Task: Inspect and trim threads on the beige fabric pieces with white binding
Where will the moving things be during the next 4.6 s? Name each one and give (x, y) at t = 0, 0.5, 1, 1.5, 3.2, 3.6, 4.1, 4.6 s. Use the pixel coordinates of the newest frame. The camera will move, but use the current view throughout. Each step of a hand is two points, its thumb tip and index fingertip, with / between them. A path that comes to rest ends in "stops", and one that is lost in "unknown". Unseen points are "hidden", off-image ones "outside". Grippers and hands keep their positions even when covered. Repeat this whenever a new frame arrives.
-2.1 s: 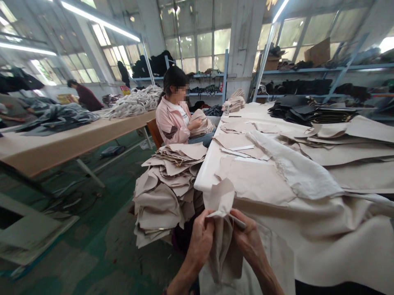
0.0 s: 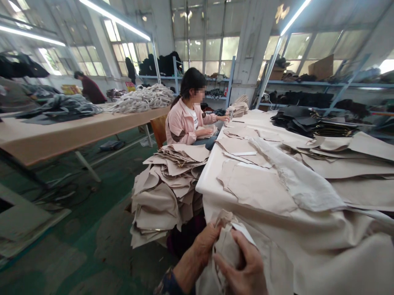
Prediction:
beige fabric piece with white binding: (229, 244) (237, 230) (238, 256) (252, 259) (240, 233) (244, 242) (238, 233) (238, 241)
left hand: (228, 218)/(231, 225) (246, 257)/(251, 271) unknown
right hand: (219, 248)/(225, 233) (254, 213)/(255, 212) (252, 243)/(255, 248) (272, 253)/(265, 248) (244, 242)/(247, 226) (239, 247)/(231, 233) (240, 265)/(224, 246) unknown

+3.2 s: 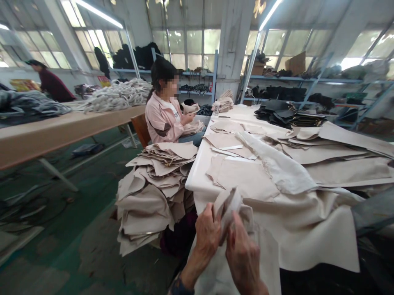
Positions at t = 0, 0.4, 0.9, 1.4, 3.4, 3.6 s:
beige fabric piece with white binding: (229, 223) (233, 231) (227, 224) (229, 230) (223, 243) (221, 237)
left hand: (216, 209)/(218, 209) (220, 221)/(224, 216) (206, 213)/(212, 212) (210, 240)/(217, 240) (213, 223)/(216, 216) (200, 211)/(201, 205)
right hand: (233, 231)/(236, 215) (228, 236)/(220, 225) (229, 253)/(214, 238) unknown

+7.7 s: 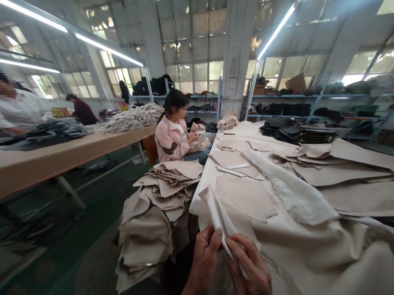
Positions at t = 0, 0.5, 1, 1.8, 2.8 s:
beige fabric piece with white binding: (223, 229) (237, 223) (229, 242) (238, 264) (249, 266)
left hand: (222, 231)/(229, 226) (248, 264)/(240, 230) (260, 294)/(256, 260) (254, 273)/(259, 264) (232, 237)/(222, 258)
right hand: (232, 255)/(226, 242) (240, 237)/(237, 227) (243, 254)/(243, 240) unknown

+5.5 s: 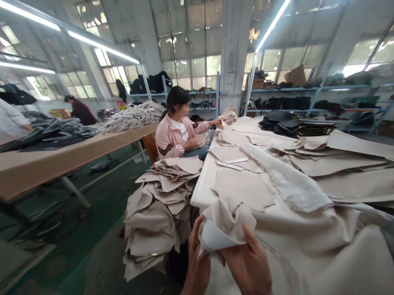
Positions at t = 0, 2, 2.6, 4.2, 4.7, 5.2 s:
beige fabric piece with white binding: (225, 225) (195, 246) (202, 247) (214, 231) (215, 236) (219, 240)
left hand: (208, 233)/(207, 220) (188, 225)/(192, 221) (196, 235)/(204, 228) (203, 253)/(205, 244) (218, 280)/(221, 272) (203, 247)/(204, 240)
right hand: (245, 221)/(233, 213) (191, 261)/(190, 263) (204, 231)/(203, 227) unknown

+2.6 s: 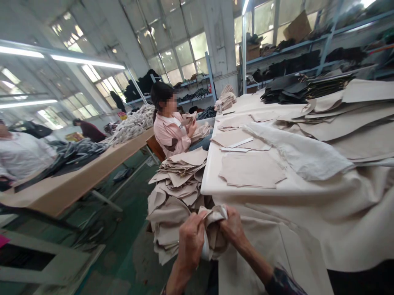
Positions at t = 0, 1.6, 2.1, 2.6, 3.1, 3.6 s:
beige fabric piece with white binding: (212, 231) (221, 216) (223, 220) (226, 223) (222, 232) (226, 240)
left hand: (204, 222)/(211, 214) (212, 237)/(213, 229) (230, 258)/(233, 251) (211, 232)/(211, 224) (213, 242)/(212, 233) (260, 288)/(267, 270)

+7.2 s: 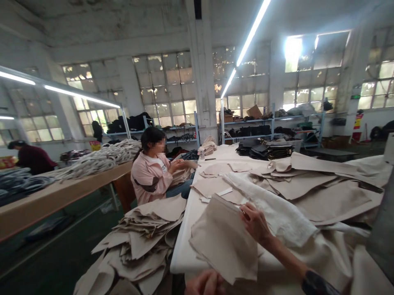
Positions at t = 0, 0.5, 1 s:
right hand: (241, 212)/(241, 219) (232, 231)/(235, 232) (235, 220)/(232, 218)

